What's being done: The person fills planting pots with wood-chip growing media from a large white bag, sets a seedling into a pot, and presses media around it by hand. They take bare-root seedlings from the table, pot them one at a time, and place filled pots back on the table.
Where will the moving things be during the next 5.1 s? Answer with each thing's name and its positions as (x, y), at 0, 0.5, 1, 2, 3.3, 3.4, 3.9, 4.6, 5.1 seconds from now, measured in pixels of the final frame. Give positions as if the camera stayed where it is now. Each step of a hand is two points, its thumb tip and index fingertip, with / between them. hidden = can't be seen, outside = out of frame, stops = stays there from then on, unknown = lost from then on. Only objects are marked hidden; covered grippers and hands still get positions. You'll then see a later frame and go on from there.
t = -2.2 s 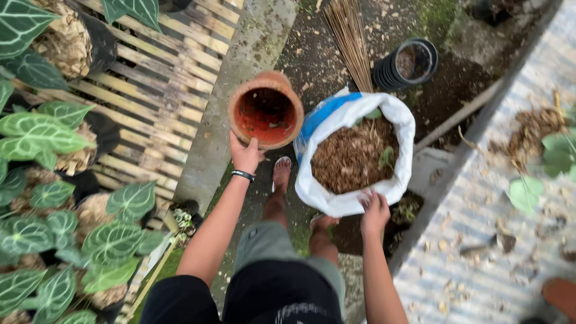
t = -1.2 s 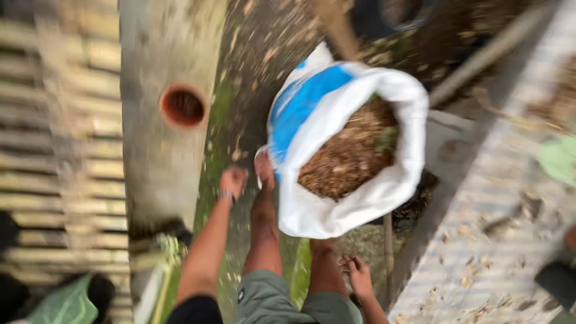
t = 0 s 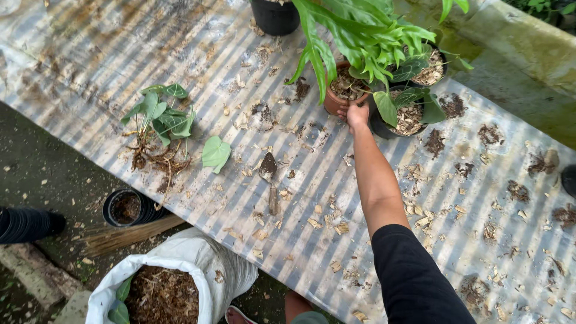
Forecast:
terracotta-colored pot with stained base: (346, 92) (327, 161) (314, 211) (204, 316) (220, 317) (219, 316) (202, 320) outside (206, 319)
seedling with light green leaves: (378, 97) (358, 149) (337, 215) outside outside outside outside outside outside
right hand: (351, 85)/(355, 86) (340, 165)/(349, 158) (321, 219)/(322, 217) (227, 306)/(225, 291) (236, 285)/(237, 284) (235, 285)/(237, 284) (233, 313)/(234, 307) (239, 314)/(233, 304) (229, 276)/(220, 293)

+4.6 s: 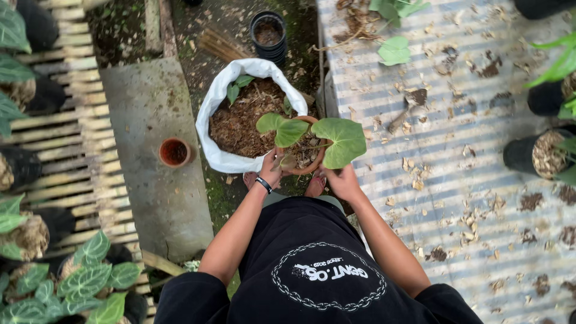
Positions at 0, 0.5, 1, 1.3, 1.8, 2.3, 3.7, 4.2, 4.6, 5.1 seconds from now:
terracotta-colored pot with stained base: (301, 148) (307, 149) (255, 122) (244, 142) (271, 129) (247, 146) (240, 155) (237, 149) (243, 131) (269, 112)
seedling with light green leaves: (313, 136) (291, 120) (158, 117) (157, 126) (152, 121) (152, 121) (152, 121) hidden hidden hidden
left hand: (286, 151)/(290, 143) (270, 150)/(281, 148) (229, 163)/(232, 163) (226, 168)/(228, 169) (230, 166)/(219, 166) (233, 166)/(218, 165) (228, 177)/(217, 173) (235, 182)/(222, 176) (222, 167)/(199, 168) (208, 99)/(195, 98)
right hand: (326, 164)/(325, 155) (334, 138)/(308, 145) (244, 122)/(253, 99) (235, 152)/(228, 120) (267, 140)/(269, 105) (245, 161)/(234, 131) (231, 155)/(234, 126) (217, 165)/(211, 143) (235, 137)/(231, 105) (261, 127)/(272, 94)

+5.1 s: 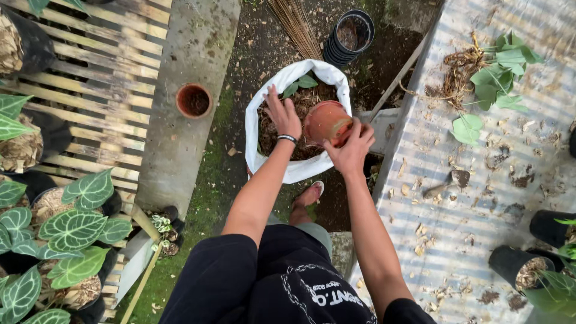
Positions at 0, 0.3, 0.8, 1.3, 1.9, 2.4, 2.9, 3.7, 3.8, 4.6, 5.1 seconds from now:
terracotta-colored pot with stained base: (328, 124) (323, 123) (313, 128) (343, 126) (331, 132) (238, 128) (207, 148) (198, 100) stops
left hand: (289, 90)/(271, 77) (278, 96)/(263, 88) (288, 92)/(273, 85) (281, 106)/(266, 98) (296, 112)/(287, 108) (226, 147)/(218, 134) (196, 128)/(190, 135) (229, 137)/(229, 139) (236, 142)/(237, 143) unknown
right hand: (323, 142)/(352, 118) (315, 146)/(338, 115) (311, 151)/(328, 121) (334, 145)/(362, 127) (324, 148)/(357, 131) (334, 151)/(342, 142) (331, 175)/(340, 165) (331, 188)/(337, 184) (336, 191)/(336, 193) (463, 272)/(457, 270) (519, 282)/(518, 283)

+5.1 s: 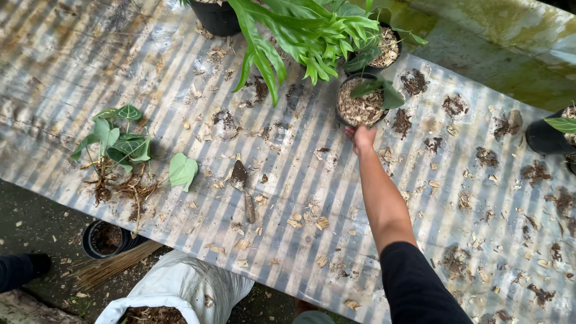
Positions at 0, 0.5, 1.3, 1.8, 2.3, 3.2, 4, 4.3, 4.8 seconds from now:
black plastic pot: (361, 102) (288, 202) outside outside outside outside outside outside outside
seedling with dark white-veined leaves: (378, 91) (293, 210) outside outside outside outside outside outside outside
left hand: (214, 308)/(206, 305) (247, 305)/(242, 288) outside outside outside outside outside outside outside
right hand: (359, 114)/(365, 108) (309, 222)/(306, 203) outside outside outside/(153, 312) outside outside outside outside

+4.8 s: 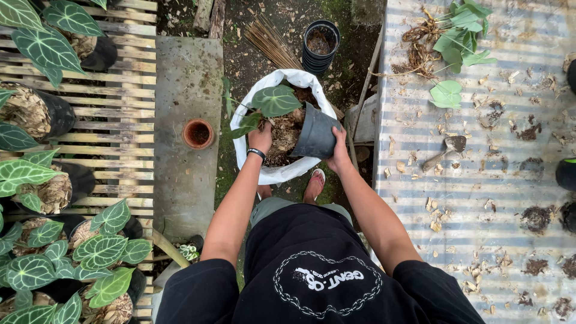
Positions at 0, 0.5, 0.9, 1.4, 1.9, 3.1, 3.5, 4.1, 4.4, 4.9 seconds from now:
black plastic pot: (317, 133) (313, 129) (304, 135) (305, 120) (313, 146) (321, 38) stops
seedling with dark white-veined leaves: (262, 108) (251, 114) (247, 130) (248, 128) (246, 132) (256, 123) (267, 106) (279, 104) (290, 112) (297, 136)
left hand: (271, 118)/(264, 110) (270, 128)/(269, 144) (261, 138)/(254, 134) (262, 138)/(256, 134) (261, 137)/(253, 130) (272, 134)/(264, 138) (283, 123)/(276, 116) (285, 122)/(275, 110) (285, 124)/(284, 105) (285, 124)/(289, 107)
right hand: (335, 122)/(333, 119) (311, 128)/(341, 98) (290, 138)/(305, 102) (297, 131)/(327, 93) (305, 148)/(336, 115) (294, 125)/(292, 118) (281, 136)/(284, 116) (281, 126)/(279, 113) (288, 131)/(288, 108) (291, 130)/(289, 114)

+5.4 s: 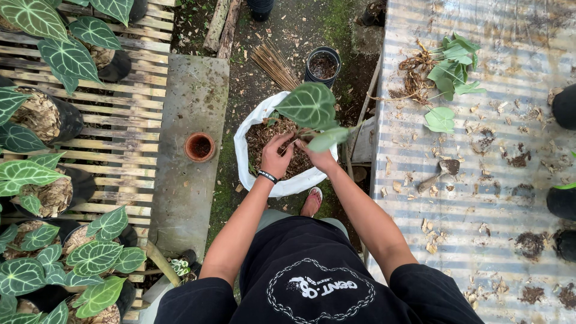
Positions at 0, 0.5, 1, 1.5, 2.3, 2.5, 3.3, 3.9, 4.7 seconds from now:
seedling with dark white-veined leaves: (310, 117) (305, 112) (294, 119) (286, 128) (317, 133) (318, 136) (306, 138) (299, 139) (307, 135)
left hand: (291, 146)/(291, 134) (294, 146)/(291, 134) (291, 143)/(290, 131) (292, 145)/(290, 135) (292, 150)/(293, 141) (293, 153)/(294, 145) (294, 145)/(291, 138) (297, 145)/(293, 143) (301, 142)/(299, 149)
right hand: (293, 138)/(295, 131) (290, 137)/(294, 135) (290, 143)/(293, 138) (290, 156)/(293, 146) (295, 141)/(297, 130) (297, 143)/(298, 133) (295, 148)/(295, 139) (296, 151)/(299, 145) (298, 151)/(301, 148)

